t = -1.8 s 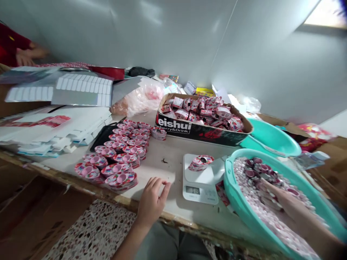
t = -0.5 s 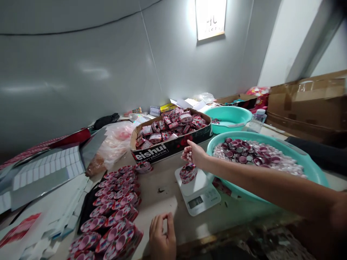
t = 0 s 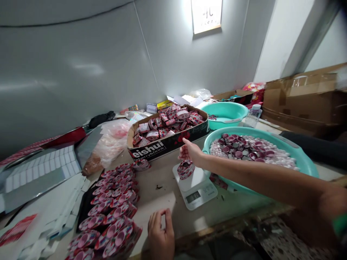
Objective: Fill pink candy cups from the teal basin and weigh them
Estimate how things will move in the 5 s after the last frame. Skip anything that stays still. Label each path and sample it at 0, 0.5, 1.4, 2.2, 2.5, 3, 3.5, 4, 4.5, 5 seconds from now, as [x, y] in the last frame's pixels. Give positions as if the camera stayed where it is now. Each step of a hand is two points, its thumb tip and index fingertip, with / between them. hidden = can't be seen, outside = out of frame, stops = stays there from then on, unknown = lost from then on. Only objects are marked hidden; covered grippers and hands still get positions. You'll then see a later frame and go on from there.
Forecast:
left hand: [168, 212]/[169, 214] [169, 213]/[170, 214] [169, 200]/[168, 200] [197, 168]/[191, 160] [196, 167]/[191, 162] [180, 178]/[177, 176] [169, 212]/[168, 209] stops
right hand: [184, 140]/[182, 151] [187, 137]/[186, 146] [253, 166]/[256, 172] [251, 172]/[255, 178] [252, 172]/[255, 178] [249, 177]/[254, 183] [246, 180]/[248, 185] [244, 179]/[245, 184] [246, 178]/[248, 184] [224, 158]/[225, 161]

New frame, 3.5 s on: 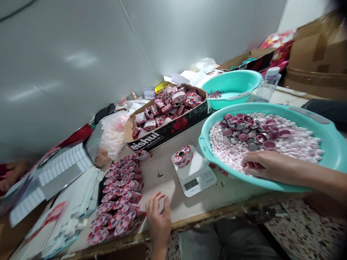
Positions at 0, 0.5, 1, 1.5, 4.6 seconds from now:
left hand: [166, 200]/[165, 197] [166, 199]/[165, 197] [166, 200]/[164, 197] [165, 201]/[164, 198] [256, 160]/[244, 148]
right hand: [246, 168]/[248, 173] [244, 167]/[244, 172] [246, 166]/[248, 172] [219, 147]/[221, 150] unknown

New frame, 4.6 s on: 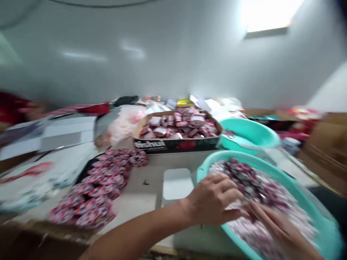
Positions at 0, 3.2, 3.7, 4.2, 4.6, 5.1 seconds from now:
pink patterned candy cup: hidden hidden [203, 118] [221, 158] [240, 196] [230, 180]
handful of pale pink candies: hidden hidden hidden [264, 209] [272, 194] [284, 192]
left hand: [251, 222]/[243, 202] [208, 135]/[199, 125] [210, 119]/[204, 112] [229, 167]/[220, 153] [243, 207]/[236, 188] [241, 188]/[225, 172]

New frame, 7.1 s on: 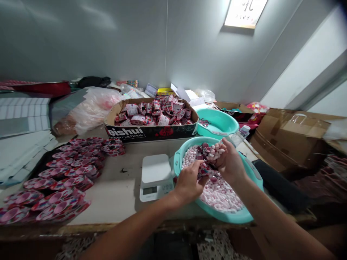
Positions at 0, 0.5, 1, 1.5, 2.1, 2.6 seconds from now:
right hand: [223, 137]/[220, 148] [220, 139]/[218, 149] [218, 142]/[217, 151] [222, 145]/[220, 156] [207, 160]/[223, 170] [219, 154]/[228, 166]

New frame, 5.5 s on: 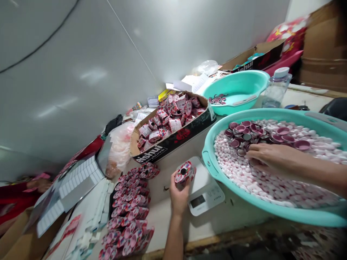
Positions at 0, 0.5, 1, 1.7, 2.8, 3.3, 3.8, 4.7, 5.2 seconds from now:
left hand: [190, 178]/[181, 171] [173, 201]/[165, 193] [176, 205]/[173, 199] [177, 206]/[176, 201] [177, 208]/[177, 202] stops

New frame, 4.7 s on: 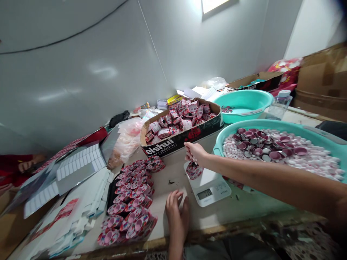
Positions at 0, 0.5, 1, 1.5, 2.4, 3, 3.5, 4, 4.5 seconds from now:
right hand: [185, 144]/[190, 150] [185, 144]/[191, 149] [203, 139]/[217, 145] [226, 146]/[239, 152] [226, 153]/[240, 157] stops

